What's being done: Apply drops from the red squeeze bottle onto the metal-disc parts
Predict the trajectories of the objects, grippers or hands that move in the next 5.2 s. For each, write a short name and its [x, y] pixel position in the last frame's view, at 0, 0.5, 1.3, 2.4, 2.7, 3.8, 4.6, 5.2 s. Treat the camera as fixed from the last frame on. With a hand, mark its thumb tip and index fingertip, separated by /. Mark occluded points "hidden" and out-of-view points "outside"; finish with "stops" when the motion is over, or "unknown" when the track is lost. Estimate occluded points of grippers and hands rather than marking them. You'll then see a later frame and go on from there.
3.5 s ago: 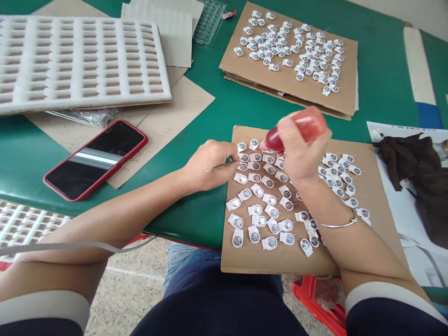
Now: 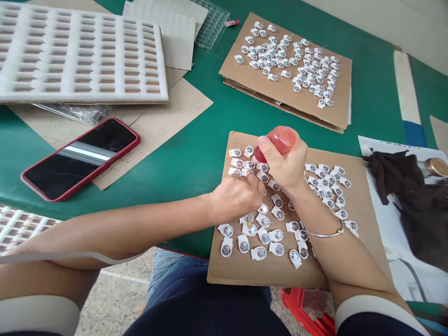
red squeeze bottle with needle tip: [277, 144] [276, 144] [280, 140] [312, 123] [340, 117] [297, 164] [294, 165] [293, 167]
thin metal pick tool: [250, 210] [250, 210] [250, 209] [239, 186] [237, 182] [232, 176] stops
left hand: [249, 184]/[250, 192] [249, 183]/[249, 191] [248, 183]/[250, 188] [243, 179]/[245, 178] [246, 178]/[246, 178] [244, 173]/[246, 174] stops
right hand: [259, 139]/[264, 146] [261, 138]/[267, 146] [265, 135]/[270, 142] [299, 107]/[294, 119] [341, 98]/[320, 114] [282, 160]/[286, 157] [279, 161]/[285, 157] [277, 165]/[284, 160]

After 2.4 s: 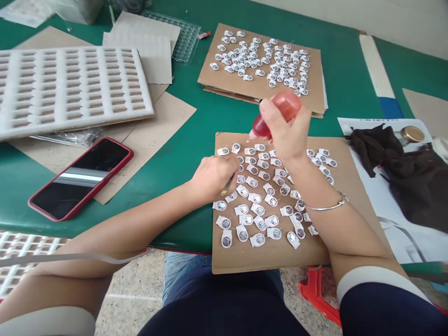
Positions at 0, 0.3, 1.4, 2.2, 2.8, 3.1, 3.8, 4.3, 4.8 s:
red squeeze bottle with needle tip: [277, 113] [295, 104] [276, 152] [274, 153] [273, 155] [272, 157] stops
thin metal pick tool: [230, 181] [227, 178] [221, 173] [222, 174] [221, 171] stops
right hand: [261, 102]/[263, 113] [290, 89]/[281, 104] [262, 151]/[267, 148] [260, 152]/[266, 148] [258, 156]/[265, 150] [259, 156]/[265, 151] [259, 157]/[265, 151] stops

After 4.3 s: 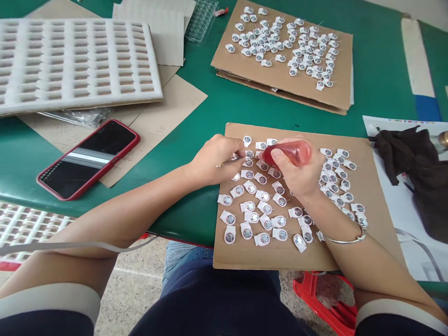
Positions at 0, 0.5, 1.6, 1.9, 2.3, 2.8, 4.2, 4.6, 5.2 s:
red squeeze bottle with needle tip: [288, 153] [286, 153] [286, 154] [343, 134] outside outside [392, 90] [391, 92] [337, 112]
thin metal pick tool: [229, 161] [228, 161] [226, 156] [222, 155] [246, 149] [244, 159] [244, 162] [244, 162] [260, 189]
left hand: [240, 160]/[241, 161] [240, 160]/[241, 161] [242, 159]/[242, 161] [243, 157]/[242, 158] [268, 152]/[265, 152] [261, 158]/[260, 159] [260, 160]/[260, 161] [259, 159]/[259, 159] [256, 171]/[258, 174]
right hand: [272, 153]/[279, 146] [270, 154]/[278, 145] [270, 154]/[277, 146] [342, 125]/[325, 125] unknown

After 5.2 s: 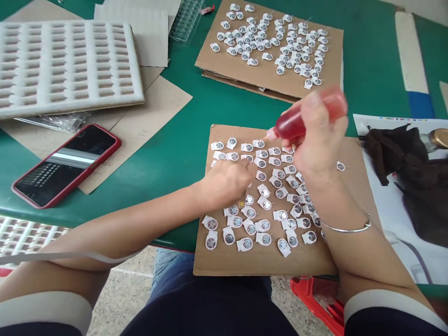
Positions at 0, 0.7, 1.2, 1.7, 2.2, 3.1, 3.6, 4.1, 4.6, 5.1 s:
red squeeze bottle with needle tip: [309, 116] [271, 138] [270, 139] [270, 139] [271, 137] [275, 134] [270, 131] [318, 139] [298, 157] [293, 156]
thin metal pick tool: [243, 193] [250, 205] [248, 205] [249, 205] [250, 204] [247, 202] [236, 172] [229, 166] stops
left hand: [239, 175]/[241, 178] [248, 181]/[249, 181] [249, 181]/[248, 181] [249, 180]/[248, 182] [248, 180]/[249, 182] [244, 178]/[245, 183] [242, 168]/[242, 170] [240, 165]/[240, 167] stops
right hand: [310, 91]/[290, 118] [256, 137]/[261, 138] [255, 137]/[260, 138] [256, 136]/[260, 137] [257, 134]/[261, 136] [258, 131]/[265, 134] [247, 134]/[262, 132] [308, 127]/[299, 133] [284, 154]/[288, 147] [276, 156]/[283, 148]

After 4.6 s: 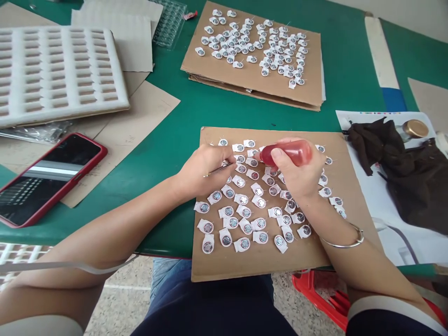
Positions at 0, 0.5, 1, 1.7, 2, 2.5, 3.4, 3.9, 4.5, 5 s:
red squeeze bottle with needle tip: [286, 154] [282, 154] [280, 154] [277, 154] [277, 157] [276, 157] [276, 158] [273, 158] [273, 159] [307, 149]
thin metal pick tool: [219, 169] [219, 170] [219, 170] [218, 169] [219, 168] [219, 168] [214, 159] [213, 156] [213, 157] [215, 162]
right hand: [273, 152]/[277, 145] [266, 155]/[272, 147] [264, 155]/[271, 147] [262, 155]/[270, 145] [260, 158]/[268, 150] [261, 158]/[267, 150] [260, 158]/[266, 151] [258, 159]/[264, 152] [258, 159]/[263, 151] [302, 143]/[303, 138]

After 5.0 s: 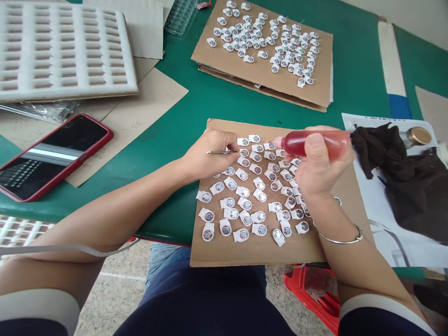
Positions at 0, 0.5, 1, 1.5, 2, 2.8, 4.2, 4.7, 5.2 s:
red squeeze bottle with needle tip: [314, 144] [360, 127] [356, 127] [350, 127] [307, 138] [290, 145] [293, 143] [295, 144] [293, 148]
thin metal pick tool: [220, 152] [237, 147] [233, 160] [235, 161] [249, 192] [254, 203] [253, 201] [252, 202] [249, 192]
left hand: [236, 155]/[237, 157] [256, 153]/[254, 154] [251, 161]/[250, 160] [251, 160]/[252, 161] [248, 175]/[250, 175] [252, 176]/[253, 181] [251, 176]/[253, 180] [251, 176]/[251, 181] [248, 174]/[251, 174]
right hand: [309, 137]/[310, 133] [352, 118]/[352, 114] [362, 112]/[341, 127] [357, 113]/[336, 124] [303, 130]/[299, 133] [279, 140]/[283, 140] [281, 139]/[289, 137] [280, 140]/[291, 136] [272, 149]/[285, 143]

